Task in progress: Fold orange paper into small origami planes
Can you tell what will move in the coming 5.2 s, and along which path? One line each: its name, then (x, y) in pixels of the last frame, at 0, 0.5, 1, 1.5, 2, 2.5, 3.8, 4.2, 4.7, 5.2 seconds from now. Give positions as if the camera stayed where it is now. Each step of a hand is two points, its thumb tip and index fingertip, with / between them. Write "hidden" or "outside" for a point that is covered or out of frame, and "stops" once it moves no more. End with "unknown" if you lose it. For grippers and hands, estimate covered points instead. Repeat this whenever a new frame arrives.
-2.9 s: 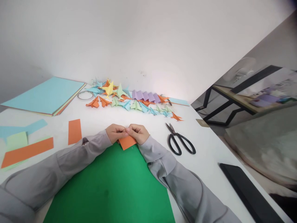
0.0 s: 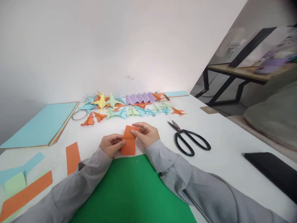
folded orange paper: (129, 140) (119, 130) (120, 130) (122, 132) (122, 130) stops
left hand: (128, 141)/(127, 138) (120, 132)/(117, 132) (123, 134)/(121, 132) (127, 137)/(125, 133) (125, 134)/(122, 133) (124, 136)/(118, 123) (125, 137)/(118, 130) stops
right hand: (130, 131)/(130, 127) (128, 146)/(122, 136) (123, 141)/(124, 140) (125, 135)/(130, 132) (124, 138)/(128, 138) (126, 134)/(129, 136) stops

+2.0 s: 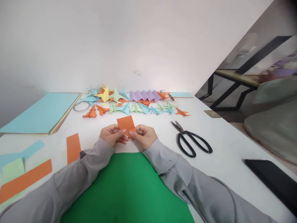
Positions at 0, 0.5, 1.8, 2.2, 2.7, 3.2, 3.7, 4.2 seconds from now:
left hand: (128, 129)/(125, 128) (128, 131)/(122, 117) (129, 132)/(121, 125) (130, 132)/(121, 125) (130, 133)/(121, 126) (130, 132)/(122, 126) (129, 133)/(123, 127) (129, 132)/(123, 128)

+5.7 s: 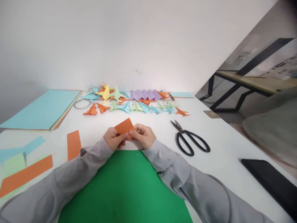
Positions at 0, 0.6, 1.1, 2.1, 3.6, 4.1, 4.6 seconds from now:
folded orange paper: (125, 127) (125, 127) (122, 124) (120, 123) (121, 121) (129, 125) (127, 124)
left hand: (131, 133)/(126, 140) (131, 131)/(127, 139) (129, 128)/(126, 135) (127, 127)/(125, 134) (131, 130)/(123, 137) (133, 131)/(127, 134) (132, 130)/(123, 134)
right hand: (128, 130)/(131, 133) (127, 131)/(129, 136) (127, 129)/(136, 135) (132, 124)/(134, 132) (131, 128)/(135, 132) (128, 136)/(129, 137) (131, 136)/(133, 137)

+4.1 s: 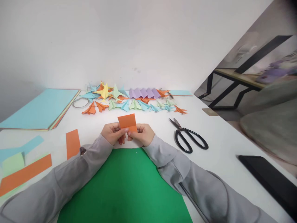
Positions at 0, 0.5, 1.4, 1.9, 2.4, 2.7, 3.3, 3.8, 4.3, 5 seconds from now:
folded orange paper: (128, 123) (126, 123) (121, 117) (128, 120) (128, 123) (127, 123) (127, 121) (128, 122) (127, 121) (127, 120)
left hand: (132, 129)/(126, 133) (130, 129)/(122, 133) (128, 126)/(122, 130) (127, 126)/(121, 131) (125, 127)/(120, 132) (125, 128)/(121, 131) (126, 127)/(121, 131) (125, 126)/(122, 130) (123, 124)/(120, 127) (124, 123)/(121, 130)

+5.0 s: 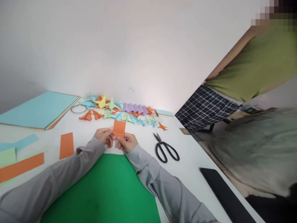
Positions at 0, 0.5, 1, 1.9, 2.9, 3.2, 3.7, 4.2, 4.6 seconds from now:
folded orange paper: (119, 129) (120, 131) (122, 128) (124, 134) (122, 148) (120, 145) (120, 148) (119, 146) (119, 144)
left hand: (117, 131)/(113, 137) (118, 133)/(114, 138) (119, 128)/(115, 132) (119, 131)/(118, 132) (120, 140)/(118, 141) (120, 137)/(118, 134) (120, 138)/(119, 134) (118, 132)/(118, 129) (116, 128)/(117, 127)
right hand: (116, 137)/(117, 141) (116, 137)/(117, 142) (116, 136)/(118, 143) (118, 135)/(117, 145) (122, 135)/(124, 141) (120, 137)/(122, 141) (121, 140)/(121, 143) (122, 139)/(126, 145) (123, 137)/(127, 144)

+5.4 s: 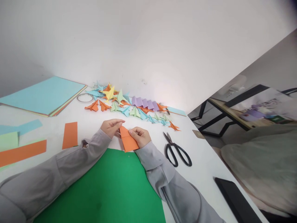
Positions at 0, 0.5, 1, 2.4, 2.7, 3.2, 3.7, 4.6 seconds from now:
folded orange paper: (128, 139) (128, 141) (126, 141) (130, 134) (128, 128) (129, 128) (126, 126) (129, 125)
left hand: (125, 123)/(125, 121) (127, 125)/(123, 119) (125, 124)/(124, 123) (128, 128)/(126, 126) (125, 124)/(121, 122) (128, 128)/(126, 126) (126, 127)/(120, 124) (128, 132)/(123, 131)
right hand: (129, 130)/(130, 134) (129, 130)/(130, 135) (127, 133)/(129, 138) (133, 128)/(135, 132) (130, 129)/(132, 129) (131, 135)/(126, 132) (127, 135)/(126, 131) (129, 131)/(134, 125)

